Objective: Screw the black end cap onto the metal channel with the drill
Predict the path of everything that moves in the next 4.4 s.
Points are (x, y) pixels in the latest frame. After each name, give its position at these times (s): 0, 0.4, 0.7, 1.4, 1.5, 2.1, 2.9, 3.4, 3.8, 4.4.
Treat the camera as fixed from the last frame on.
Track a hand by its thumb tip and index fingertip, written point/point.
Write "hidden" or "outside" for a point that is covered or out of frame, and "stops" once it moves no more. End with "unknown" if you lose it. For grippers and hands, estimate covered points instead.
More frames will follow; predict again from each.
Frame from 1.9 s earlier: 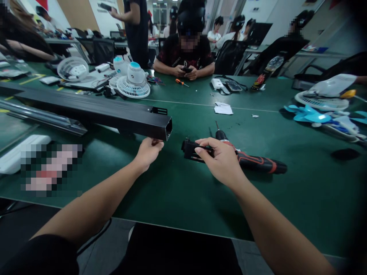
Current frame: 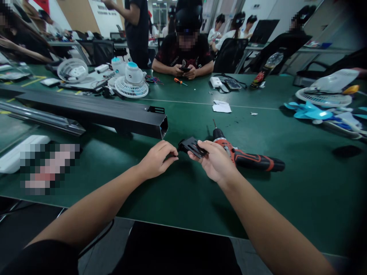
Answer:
black slotted end cap: (191, 147) (188, 149) (188, 148) (185, 148) (185, 148) (183, 150) (183, 153) stops
left hand: (175, 155)/(175, 157) (174, 151)/(175, 155) (175, 151)/(176, 155) (171, 147)/(171, 150) (171, 146)/(171, 149) (169, 146)/(172, 147) (170, 144)/(169, 148) (169, 143)/(170, 145) (167, 143)/(169, 146) (167, 145)/(169, 150)
right hand: (190, 135)/(203, 146) (188, 137)/(197, 149) (188, 138)/(197, 149) (186, 139)/(196, 153) (187, 138)/(196, 153) (184, 141)/(193, 155) (183, 146)/(190, 156) (180, 147)/(189, 158) (178, 150)/(188, 161) (178, 152)/(189, 159)

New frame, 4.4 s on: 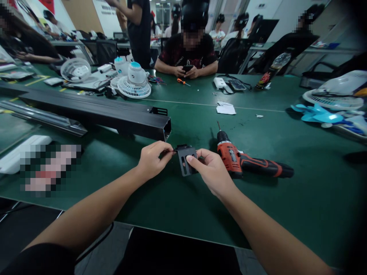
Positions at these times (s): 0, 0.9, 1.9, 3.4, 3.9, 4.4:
black slotted end cap: (186, 160) (189, 158) (194, 155) (188, 154) stops
open-ended black metal channel: (99, 112) (99, 112) (91, 113) (47, 106) stops
left hand: (170, 148)/(172, 153) (178, 159)/(182, 151) (159, 119)/(163, 128) (101, 115)/(99, 121) (107, 115)/(104, 126) unknown
right hand: (182, 156)/(192, 163) (190, 158)/(183, 155) (196, 154)/(190, 151) (191, 158)/(186, 157) stops

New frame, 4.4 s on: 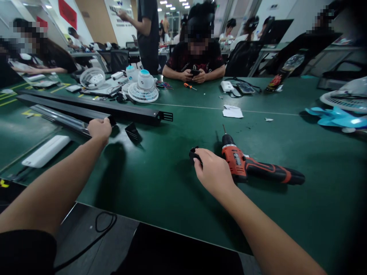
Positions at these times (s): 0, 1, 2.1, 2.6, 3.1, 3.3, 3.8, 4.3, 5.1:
black slotted end cap: (194, 155) (190, 156) (151, 147) (103, 137) (102, 133) (102, 133) (103, 132) (103, 132) hidden
black angled bracket: (133, 134) (129, 129) (123, 125) (123, 125) (123, 125) (123, 125) (124, 122) (137, 127) (142, 129)
right hand: (197, 158)/(192, 157) (193, 159)/(187, 156) (181, 166)/(179, 163) (181, 166)/(180, 166) (181, 167)/(180, 167) (181, 167)/(180, 167) (181, 167)/(180, 166) (181, 168)/(180, 167) (183, 165)/(182, 166)

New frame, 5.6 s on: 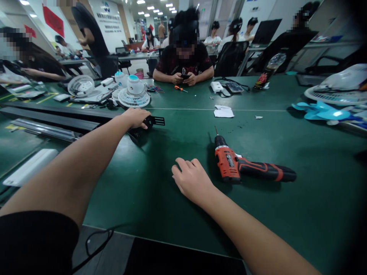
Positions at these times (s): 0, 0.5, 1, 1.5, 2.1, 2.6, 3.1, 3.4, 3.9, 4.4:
black metal channel with slotted cap: (81, 113) (83, 112) (77, 108) (72, 106) (78, 105) (81, 108) (87, 107) (90, 105) (102, 106) (115, 117)
left hand: (146, 127)/(150, 117) (147, 127)/(149, 118) (146, 122)/(149, 112) (141, 118)/(144, 108) (103, 107)/(95, 110) (112, 104)/(109, 104) (115, 103)/(115, 103) (116, 101)/(115, 100) (125, 100)/(124, 100) (135, 111)/(139, 116)
right hand: (178, 172)/(175, 170) (176, 172)/(173, 170) (165, 158)/(166, 151) (148, 110)/(150, 115) (153, 105)/(150, 109) (152, 103)/(153, 110) (160, 104)/(158, 110) (163, 99)/(161, 109) (178, 100)/(175, 113) (190, 128)/(198, 138)

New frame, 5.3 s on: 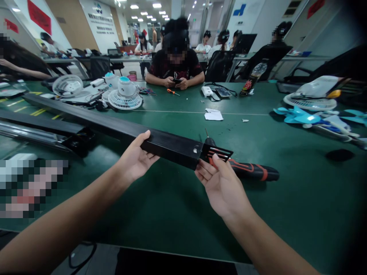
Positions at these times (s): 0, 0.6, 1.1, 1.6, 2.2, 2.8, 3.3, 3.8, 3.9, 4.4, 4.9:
orange and black cordless drill: (236, 167) (236, 167) (236, 167) (236, 167) (236, 167) (236, 167) (236, 167) (236, 167) (236, 167) (236, 167) (227, 167)
left hand: (151, 132)/(153, 135) (160, 139)/(169, 140) (157, 136)/(165, 137) (162, 144)/(164, 144) (134, 146)/(111, 140) unknown
right hand: (209, 150)/(211, 158) (208, 149)/(209, 155) (200, 151)/(203, 152) (203, 148)/(207, 152) (206, 143)/(206, 151) (206, 141)/(207, 150) (205, 144)/(207, 152) (201, 148)/(206, 152) (202, 148)/(206, 152) (226, 148)/(234, 142) (236, 173)/(221, 155)

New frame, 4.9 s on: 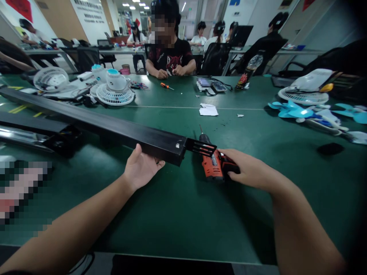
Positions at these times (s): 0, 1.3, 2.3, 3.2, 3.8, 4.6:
black metal channel with slotted cap: (99, 125) (91, 123) (91, 123) stops
orange and black cordless drill: (221, 164) (361, 150) (335, 201) (312, 211) (291, 225) (271, 215)
left hand: (139, 141)/(156, 141) (141, 140)/(160, 143) (150, 145)/(161, 146) (153, 147)/(162, 148) stops
right hand: (229, 169)/(215, 151) (262, 133)/(278, 107) (315, 206)/(266, 182) (288, 220)/(257, 194) (303, 229)/(251, 227) (273, 215)/(243, 218)

